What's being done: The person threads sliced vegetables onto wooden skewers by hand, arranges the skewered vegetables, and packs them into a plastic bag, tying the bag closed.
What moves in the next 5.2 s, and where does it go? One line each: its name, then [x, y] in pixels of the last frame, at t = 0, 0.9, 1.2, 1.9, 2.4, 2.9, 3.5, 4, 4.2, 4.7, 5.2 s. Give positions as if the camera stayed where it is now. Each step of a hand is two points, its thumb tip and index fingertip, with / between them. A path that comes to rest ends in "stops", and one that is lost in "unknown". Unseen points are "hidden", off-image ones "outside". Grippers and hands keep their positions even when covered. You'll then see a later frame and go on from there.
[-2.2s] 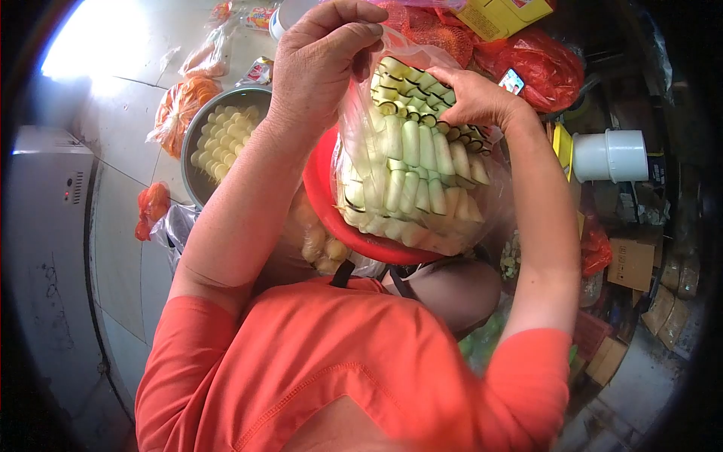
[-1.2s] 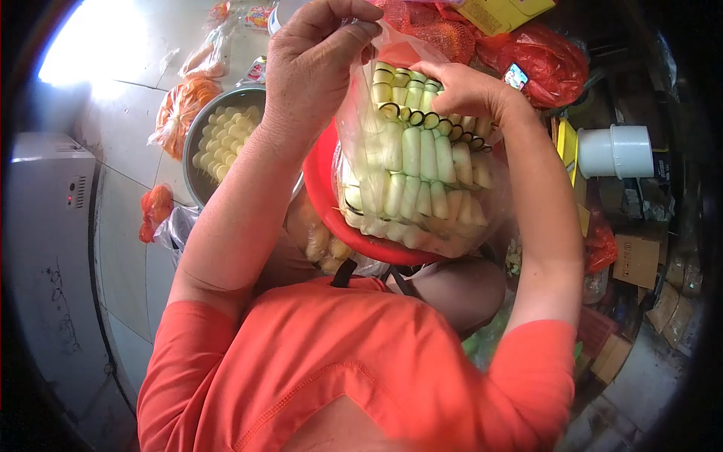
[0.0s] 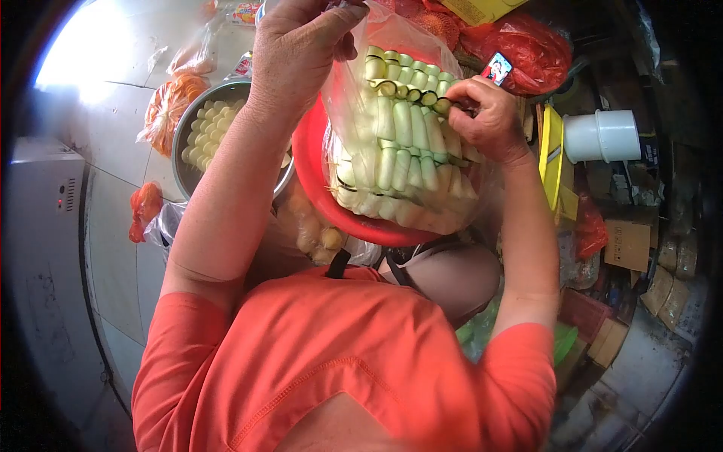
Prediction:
clear plastic bag: [401, 138] [405, 136] [403, 134] [406, 133] [414, 133] [423, 136] [421, 146] [409, 140] stops
left hand: [357, 5]/outside [341, 9]/outside [353, 14]/[358, 2] [353, 13]/outside [341, 10]/outside [325, 3]/outside [318, 22]/outside [518, 319]/[549, 297] [523, 405]/[543, 403] [518, 411]/[535, 411] [460, 325]/[470, 325]
right hand: [454, 111]/[451, 96] [487, 122]/[487, 104] [490, 141]/[491, 129] [491, 113]/[493, 104] [556, 122]/[561, 117] [599, 151]/[600, 136] [584, 204]/[581, 178] [483, 270]/[486, 263] [460, 284]/[464, 282] [450, 285]/[454, 283] [460, 280]/[467, 271]

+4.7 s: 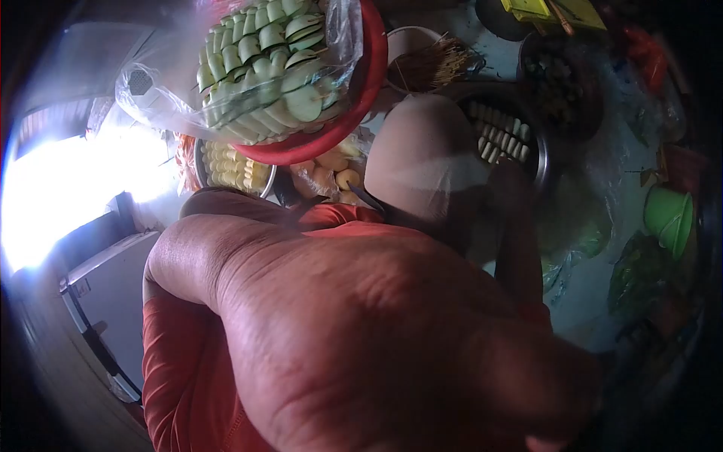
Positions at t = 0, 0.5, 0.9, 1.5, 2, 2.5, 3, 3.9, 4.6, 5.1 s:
bunch of zucchini skewers: [499, 128] [499, 128] [498, 134] [504, 130] [498, 136] [491, 137] [484, 132] [482, 142] [483, 152] [486, 149]
left hand: [432, 398]/[492, 415] [439, 213]/[458, 208] [442, 208]/[459, 205] [441, 194]/[464, 188] [444, 198]/[464, 194] [445, 200]/[468, 193] stops
right hand: [493, 174]/[497, 169] [508, 164]/[511, 149] [506, 121]/[505, 104] [510, 132]/[508, 123] [507, 148]/[507, 132] [490, 148]/[496, 128] [478, 140]/[484, 118] [481, 134]/[484, 126] [480, 166]/[479, 155] [488, 158]/[485, 150]

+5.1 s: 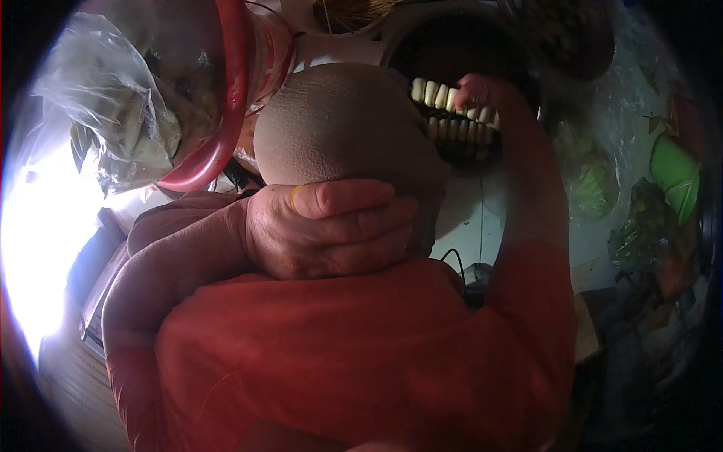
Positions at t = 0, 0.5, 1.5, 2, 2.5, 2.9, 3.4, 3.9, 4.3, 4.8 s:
clear plastic bag: [113, 104] [113, 104] [113, 104] [125, 120] [103, 160] [101, 172] stops
bunch of zucchini skewers: [452, 101] [452, 108] [537, 68] hidden [31, 171] [83, 139] [64, 123] [71, 128] [65, 127] [74, 133]
left hand: [356, 245]/[389, 234] [358, 242]/[391, 234] [313, 324]/[323, 323] [39, 203]/[29, 208] [39, 249]/[30, 232] [42, 254]/[27, 237] [45, 248]/[26, 234] stops
right hand: [460, 104]/[457, 90] [455, 117]/[454, 109] [483, 121]/[495, 101] unknown

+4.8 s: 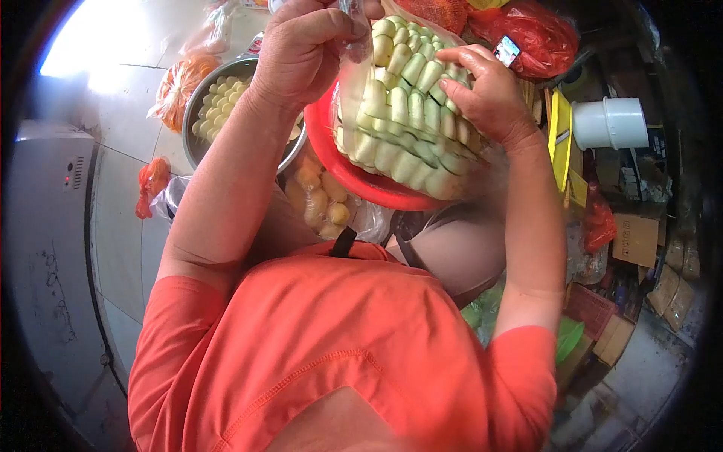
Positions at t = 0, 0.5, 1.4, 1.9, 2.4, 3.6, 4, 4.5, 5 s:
clear plastic bag: [416, 119] [430, 115] [419, 117] [430, 116] [407, 110] [410, 104] stops
bunch of zucchini skewers: [423, 70] [420, 73] [437, 86] stops
bunch of zucchini skewers: hidden hidden hidden hidden [470, 263] [456, 259] [435, 274] [440, 269] [451, 266]
left hand: [349, 29]/outside [359, 27]/outside [428, 104]/[441, 69] [430, 92]/[433, 76] [404, 51]/[393, 36] [351, 48]/[350, 34] [363, 59]/[361, 43] [366, 74]/[366, 62] [371, 82]/[369, 69]
right hand: [447, 82]/[442, 59] [412, 108]/[425, 65] [526, 118]/[521, 115] [555, 164]/[549, 158] [484, 257]/[482, 256] [462, 265]/[462, 258] [436, 267]/[433, 264] [438, 268]/[439, 263] [460, 263]/[461, 262]

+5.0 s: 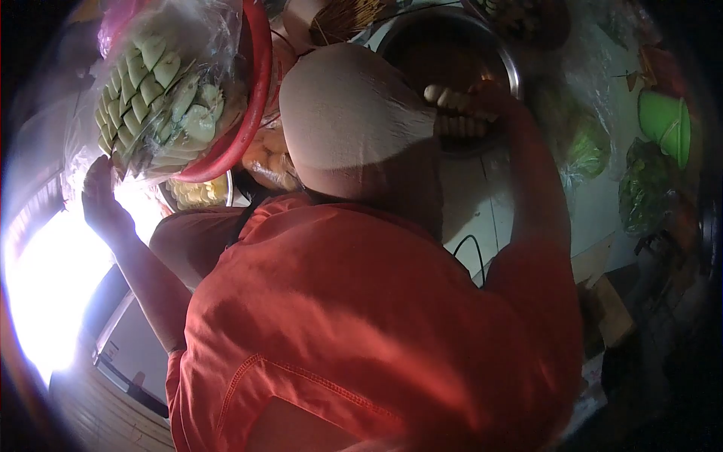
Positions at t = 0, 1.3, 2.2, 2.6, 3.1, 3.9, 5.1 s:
clear plastic bag: [160, 96] [145, 114] [111, 142] [112, 144] [135, 127] [198, 68] [159, 93]
bunch of zucchini skewers: [459, 110] outside [66, 128] [58, 130] [74, 124] [64, 124] [64, 124]
left hand: [107, 170]/[105, 160] [44, 196]/[44, 162] [39, 224]/[33, 178] [40, 218]/[32, 185] [48, 181]/[41, 157] [104, 107]/[102, 102] [52, 180]/[53, 163]
right hand: [465, 98]/[468, 95] [518, 9]/[512, 2] [94, 69]/[105, 61] [84, 68]/[99, 58] [103, 70]/[107, 59] [147, 23]/[143, 4] [177, 12]/outside

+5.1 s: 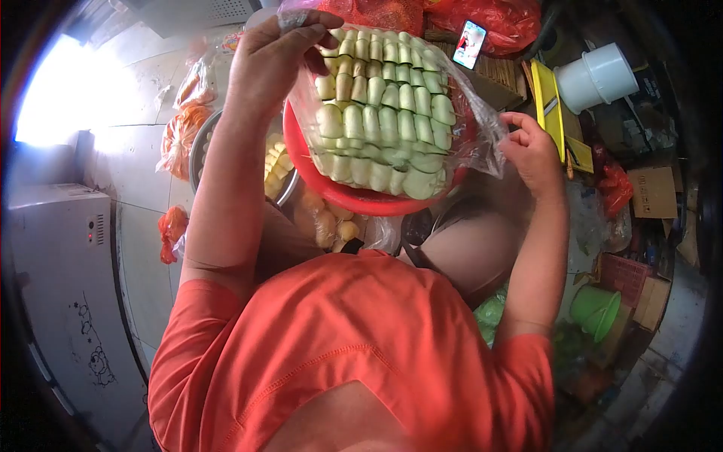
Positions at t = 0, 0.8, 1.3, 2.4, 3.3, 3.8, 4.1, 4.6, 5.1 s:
left hand: [313, 28]/[333, 25] [376, 38]/[403, 32] [410, 57]/[407, 55] [359, 71]/[353, 62] [382, 49]/[373, 50] [377, 50]/[378, 50] [367, 52]/[366, 54] [371, 62]/[370, 55] [356, 54]/[362, 52]
right hand: [505, 145]/[503, 118] [501, 72]/[491, 29] [421, 59]/[425, 25] [413, 94]/[416, 80] [415, 112]/[422, 108] [418, 125]/[426, 122] [416, 128]/[423, 126] [405, 100]/[408, 83] [402, 94]/[408, 89]

